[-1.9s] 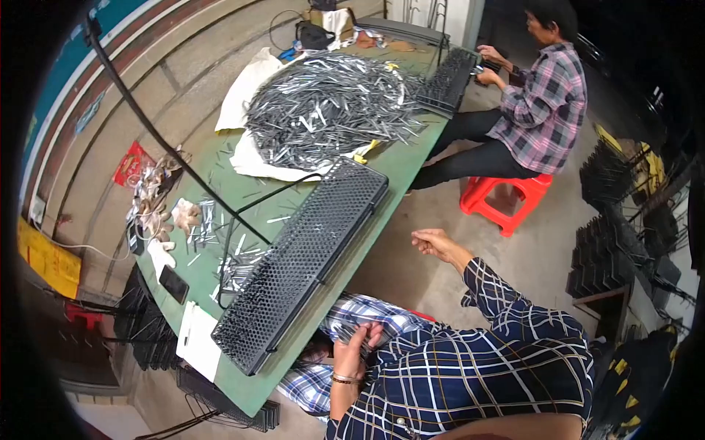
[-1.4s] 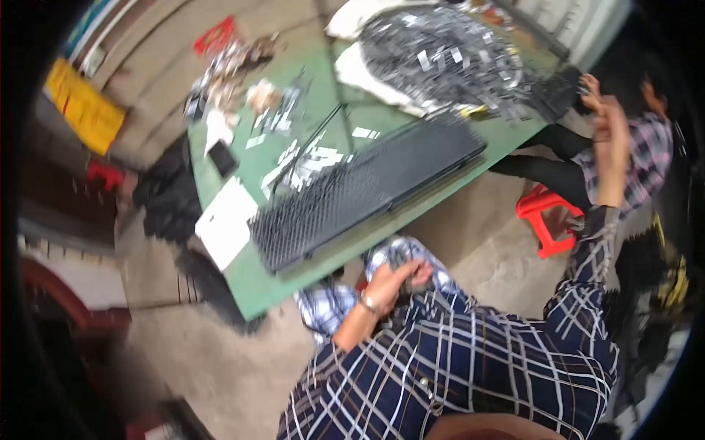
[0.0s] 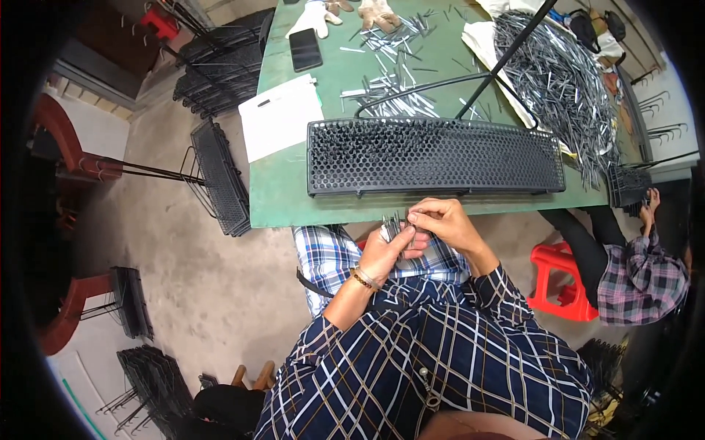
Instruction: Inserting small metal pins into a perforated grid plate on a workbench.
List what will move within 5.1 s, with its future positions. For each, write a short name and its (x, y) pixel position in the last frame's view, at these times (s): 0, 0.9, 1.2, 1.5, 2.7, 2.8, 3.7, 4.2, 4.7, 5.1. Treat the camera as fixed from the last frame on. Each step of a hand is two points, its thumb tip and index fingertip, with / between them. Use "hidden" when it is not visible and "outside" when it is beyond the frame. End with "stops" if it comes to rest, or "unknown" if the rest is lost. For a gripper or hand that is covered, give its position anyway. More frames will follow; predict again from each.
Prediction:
bundle of metal pins: (393, 231) (395, 231) (400, 233) (401, 232) (393, 228) (393, 229) (364, 227) (341, 229) (331, 228) (341, 228)
small metal pin: hidden hidden hidden hidden hidden hidden (373, 213) (345, 209) (343, 195) (314, 155)
left hand: (410, 228)/(417, 228) (412, 231)/(420, 229) (417, 232)/(423, 231) (418, 232)/(425, 231) (411, 227)/(418, 226) (410, 228)/(418, 225) (382, 225)/(390, 219) (353, 217)/(362, 210) (337, 216)/(348, 212) (348, 220)/(359, 217)
right hand: (414, 217)/(408, 217) (405, 149)/(404, 140) (401, 155)/(400, 145) (398, 162)/(395, 149) (401, 161)/(390, 149) (402, 161)/(392, 150) (380, 213)/(381, 216) (353, 207)/(354, 202) (345, 180)/(345, 176) (317, 157)/(320, 148)

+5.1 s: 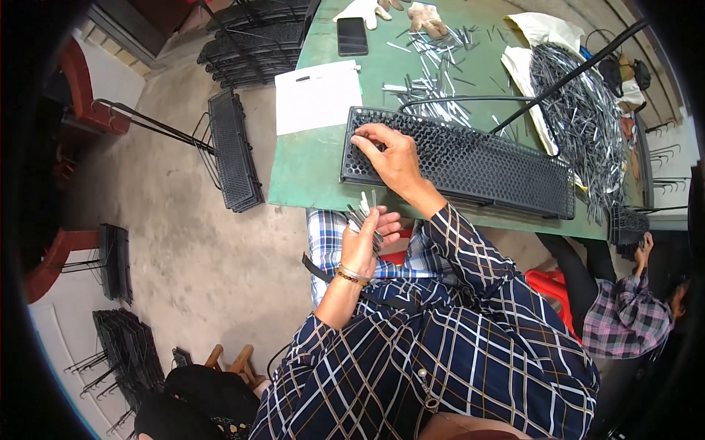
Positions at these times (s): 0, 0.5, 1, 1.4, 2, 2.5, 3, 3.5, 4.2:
bundle of metal pins: (365, 218) (366, 218) (367, 219) (373, 219) (368, 213) (369, 213) (372, 214) (378, 217) (379, 219)
small metal pin: hidden hidden hidden hidden hidden (382, 187) (383, 138) (367, 142) hidden
left hand: (374, 211)/(383, 210) (377, 212)/(387, 211) (381, 211)/(390, 212) (385, 215)/(392, 212) (384, 206)/(392, 203) (381, 204)/(392, 200) (387, 209)/(393, 202) (395, 216)/(398, 207) (396, 219)/(401, 210)
right hand: (358, 142)/(361, 134) (353, 152)/(354, 145) (356, 151)/(358, 142) (354, 150)/(356, 141) (378, 197)/(382, 195) (384, 180)/(385, 182) (383, 146)/(385, 137) (370, 149)/(373, 139) (371, 156)/(365, 147)

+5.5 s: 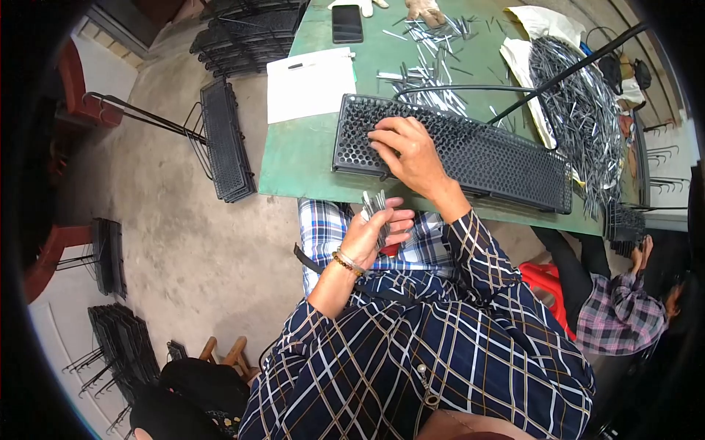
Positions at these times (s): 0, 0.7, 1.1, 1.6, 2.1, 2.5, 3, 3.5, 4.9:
bundle of metal pins: (376, 211) (373, 206) (373, 203) (363, 203) (371, 210) (374, 210) (376, 205) stops
small metal pin: hidden hidden (390, 185) (387, 183) (381, 131) hidden hidden hidden hidden
left hand: (392, 209)/(399, 201) (389, 201)/(398, 194) (391, 198)/(399, 194) (378, 194)/(384, 187) (388, 207)/(395, 200) (392, 207)/(399, 202) (394, 199)/(403, 194) (387, 194)/(396, 191) (388, 194)/(393, 196)
right hand: (379, 146)/(376, 136) (382, 189)/(383, 186) (395, 181)/(390, 181) (392, 173)/(390, 168) (385, 135)/(387, 126) (379, 144)/(382, 137) (384, 185)/(386, 183) (396, 183)/(392, 181) (399, 191)/(401, 192)

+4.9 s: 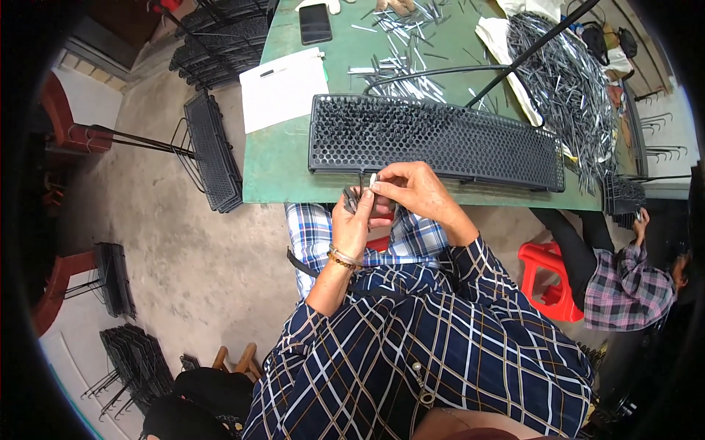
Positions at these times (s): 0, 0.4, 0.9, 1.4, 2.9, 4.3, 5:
bundle of metal pins: (354, 200) (354, 201) (359, 206) (361, 207) (373, 200) (375, 206) (361, 202)
small metal pin: (372, 183) (376, 171) (364, 127) hidden hidden hidden hidden
left hand: (368, 190)/(374, 192) (368, 191)/(378, 191) (374, 196)/(384, 197) (375, 197)/(387, 197) (391, 208)/(399, 193) (393, 203)/(401, 195) (378, 200)/(387, 188)
right hand: (378, 187)/(381, 187) (386, 158)/(384, 156) (370, 133)/(370, 127) (363, 143)/(361, 130) (376, 132)/(380, 122) (381, 132)/(386, 126) (368, 184)/(367, 175)

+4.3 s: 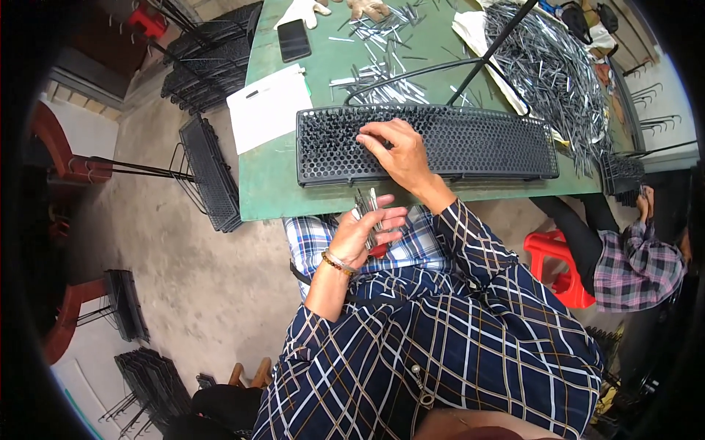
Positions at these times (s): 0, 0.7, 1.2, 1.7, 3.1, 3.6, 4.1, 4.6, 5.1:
bundle of metal pins: (367, 212) (352, 210) (329, 215) (330, 221) (336, 221) (332, 221) (327, 221) (319, 223) (328, 224)
small metal pin: hidden hidden hidden hidden hidden (335, 200) (339, 186) (333, 167) (314, 146)
left hand: (384, 208)/(391, 199) (368, 206)/(377, 194) (348, 208)/(359, 197) (346, 211)/(357, 201) (352, 212)/(363, 201) (344, 205)/(356, 200) (337, 203)/(352, 197) (327, 202)/(340, 194) (340, 206)/(354, 200)
right hand: (364, 140)/(368, 133) (356, 192)/(355, 183) (342, 199)/(340, 195) (310, 143)/(308, 134) (308, 166)/(300, 152) (333, 195)/(337, 194) (336, 180)/(339, 181) (341, 151)/(339, 141) (323, 149)/(320, 140)

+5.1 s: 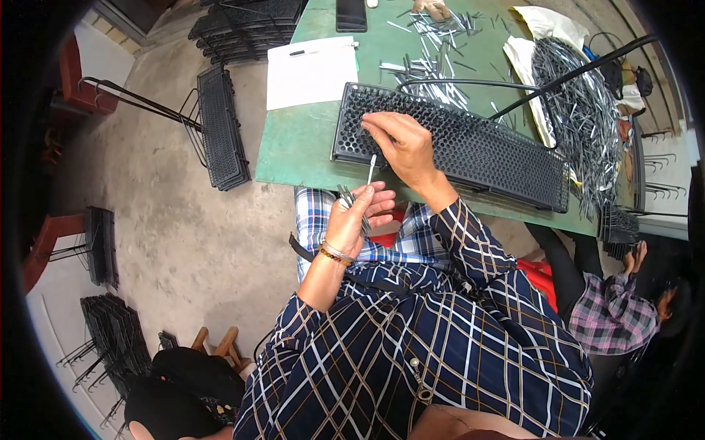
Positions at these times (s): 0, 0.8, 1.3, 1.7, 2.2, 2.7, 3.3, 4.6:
bundle of metal pins: (351, 203) (351, 205) (352, 205) (355, 200) (364, 211) (364, 204) (363, 194) (360, 198)
small metal pin: (371, 168) (372, 172) (371, 174) (373, 171) (371, 123) hidden hidden hidden
small metal pin: hidden hidden hidden hidden hidden hidden (386, 177) (388, 121)
left hand: (369, 187)/(382, 185) (369, 189)/(382, 188) (369, 189)/(380, 188) (372, 184)/(382, 181) (372, 206)/(380, 201) (372, 198)/(381, 195) (378, 187)/(386, 184) (372, 189)/(380, 187)
right hand: (370, 127)/(371, 117) (364, 137)/(364, 129) (363, 142)/(357, 133) (377, 156)/(372, 146) (381, 129)/(381, 120) (369, 167)/(370, 157) (390, 164)/(386, 164) (393, 125)/(395, 120)

